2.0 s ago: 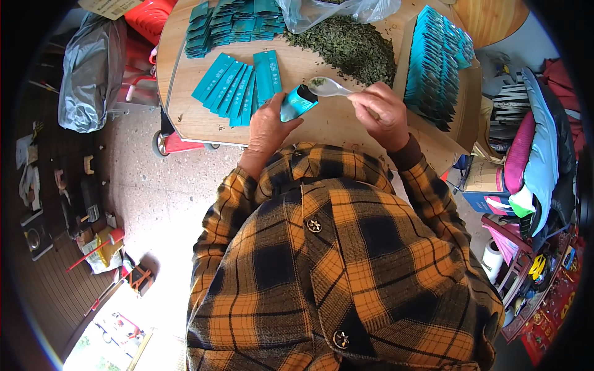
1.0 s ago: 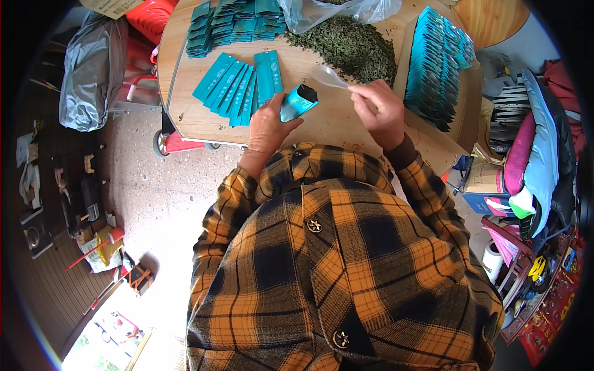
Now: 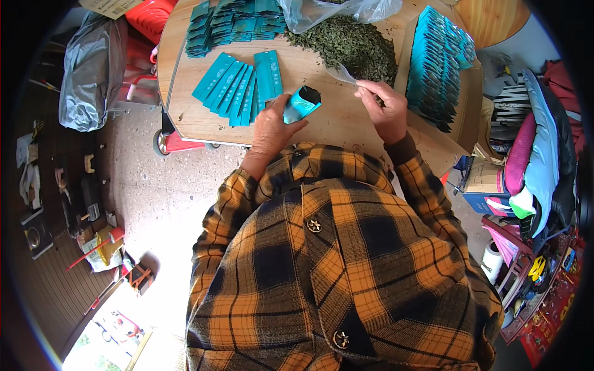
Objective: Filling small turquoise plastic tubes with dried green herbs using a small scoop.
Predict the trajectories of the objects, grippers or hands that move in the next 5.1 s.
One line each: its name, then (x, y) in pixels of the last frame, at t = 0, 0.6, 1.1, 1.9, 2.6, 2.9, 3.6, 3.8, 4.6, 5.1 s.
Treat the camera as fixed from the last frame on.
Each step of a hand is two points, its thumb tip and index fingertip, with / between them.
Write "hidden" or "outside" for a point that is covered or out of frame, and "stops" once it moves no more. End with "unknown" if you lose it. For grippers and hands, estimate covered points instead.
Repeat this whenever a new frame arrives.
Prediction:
clear plastic scoop: (345, 76) (330, 88) (346, 77) (346, 71) (329, 89) (335, 77) (330, 58) (339, 66) (329, 79) (324, 87)
right hand: (364, 90)/(360, 81) (356, 109)/(349, 105) (352, 87)/(346, 83) (364, 84)/(360, 76) (356, 111)/(349, 107) (353, 88)/(348, 81) (341, 60)/(337, 57) (356, 72)/(352, 67) (362, 95)/(358, 87) (358, 102)/(351, 94)

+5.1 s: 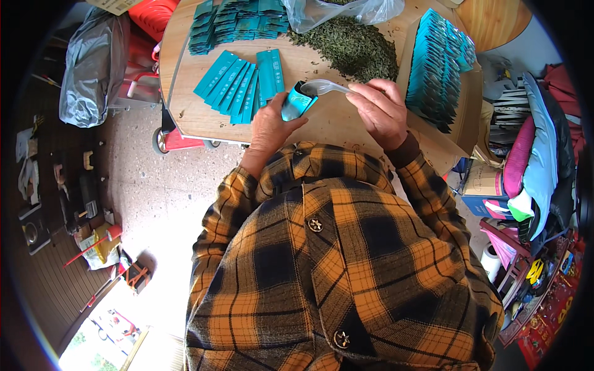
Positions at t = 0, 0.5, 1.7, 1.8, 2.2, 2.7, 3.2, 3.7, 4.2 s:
clear plastic scoop: (326, 86) (342, 93) (340, 70) (339, 76) (329, 87) (339, 91) (328, 82) (332, 87) (343, 64)
turquoise plastic pouch: (298, 101) (299, 101) (300, 101) (300, 100) (300, 101) (302, 109) (306, 117) (306, 114) (305, 111)
left hand: (304, 120)/(288, 96) (305, 120)/(288, 96) (305, 119)/(287, 96) (305, 119)/(287, 95) (305, 120)/(290, 94) (305, 127)/(291, 102) (309, 136)/(299, 111) unknown
right hand: (359, 101)/(352, 94) (360, 97)/(357, 93) (361, 83)/(356, 75) (361, 89)/(358, 81) (355, 104)/(346, 100) (351, 94)/(345, 90) (342, 82)/(335, 80) (347, 82)/(342, 84) (355, 71)/(352, 65)

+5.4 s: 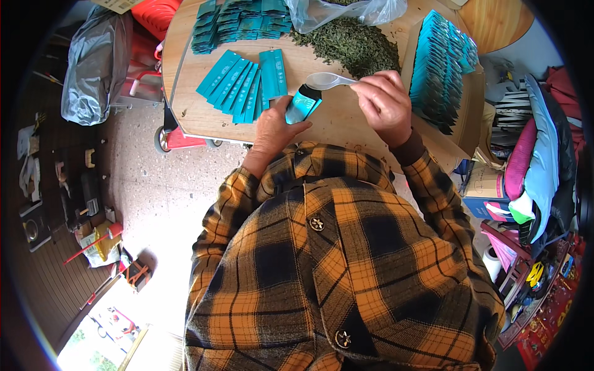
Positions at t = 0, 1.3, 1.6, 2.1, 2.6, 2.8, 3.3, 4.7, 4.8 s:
clear plastic scoop: (330, 81) (346, 67) (331, 76) (327, 85) (330, 67) (322, 80) stops
turquoise plastic pouch: (303, 104) (303, 104) (299, 103) (300, 103) (300, 104) (298, 106) (300, 105) (345, 93) (389, 67)
left hand: (308, 124)/(293, 98) (308, 124)/(292, 99) (306, 122)/(289, 100) (307, 123)/(290, 100) (309, 122)/(292, 95) (312, 122)/(298, 92) (312, 122)/(299, 91) (310, 126)/(298, 87) (312, 126)/(305, 90)
right hand: (363, 90)/(357, 84) (360, 75)/(356, 68) (364, 90)/(361, 83) (356, 98)/(351, 91) (357, 88)/(351, 77) (343, 102)/(339, 87) (318, 121)/(323, 99) (371, 100)/(372, 92) (425, 86)/(426, 82)

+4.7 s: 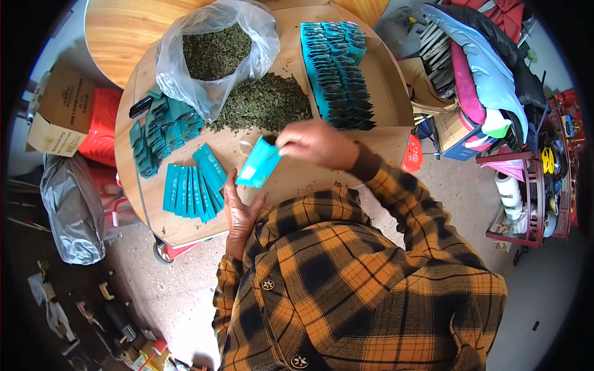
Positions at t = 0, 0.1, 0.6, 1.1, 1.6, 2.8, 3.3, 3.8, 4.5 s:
turquoise plastic pouch: (260, 162) (276, 120) (393, 44) (369, 70) (358, 64) stops
left hand: (262, 193)/(233, 170) (264, 192)/(241, 167) (257, 193)/(250, 182) stops
right hand: (283, 153)/(280, 146) (314, 113)/(313, 108) (420, 48)/(422, 39) (380, 65)/(380, 61) (367, 59)/(365, 56) (367, 61)/(368, 53) (365, 63)/(365, 57) (361, 68)/(364, 56) (348, 71)/(358, 59)

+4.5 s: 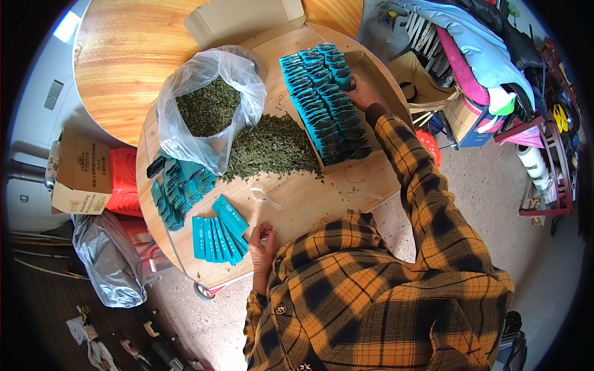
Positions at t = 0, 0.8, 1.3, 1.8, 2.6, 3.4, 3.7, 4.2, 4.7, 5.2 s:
right hand: (339, 92)/(346, 76) (339, 90)/(346, 73) (339, 91)/(346, 74) (345, 92)/(351, 84) (349, 89)/(348, 86) (351, 90)/(351, 88) (351, 90)/(351, 88) (351, 93)/(350, 87) (373, 68)/(371, 64) (272, 155)/(266, 152)

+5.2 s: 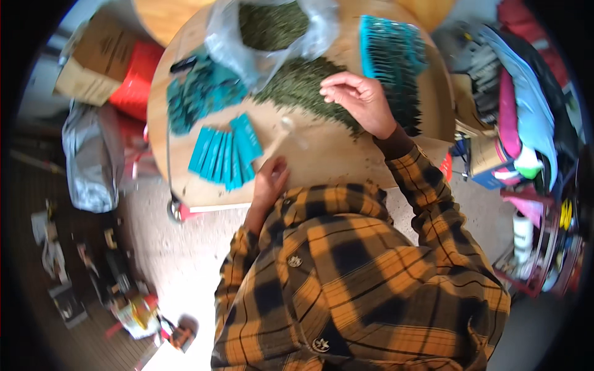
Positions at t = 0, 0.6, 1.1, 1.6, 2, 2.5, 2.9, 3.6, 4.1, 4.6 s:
clear plastic scoop: (292, 131) (292, 131) (292, 131) (292, 131) (292, 131) (292, 131) (292, 131) (292, 131) (291, 129) (325, 117)
turquoise plastic pouch: (246, 137) (246, 137) (244, 132) (266, 145) (280, 167) (287, 170) (288, 169) (276, 165) stops
left hand: (286, 171)/(283, 161) (289, 173)/(285, 165) (288, 173)/(285, 166) (269, 169)/(242, 139) (278, 181)/(267, 150) (283, 184)/(276, 157) (287, 183)/(276, 159) (288, 175)/(269, 153) stops
right hand: (331, 90)/(324, 85) (262, 158)/(240, 137) (254, 152)/(252, 138) (277, 144)/(280, 151) (289, 163)/(290, 170) (299, 167)/(288, 169) (299, 159)/(291, 161) (308, 159)/(303, 130) (303, 136)/(299, 129) (328, 120)/(326, 121)

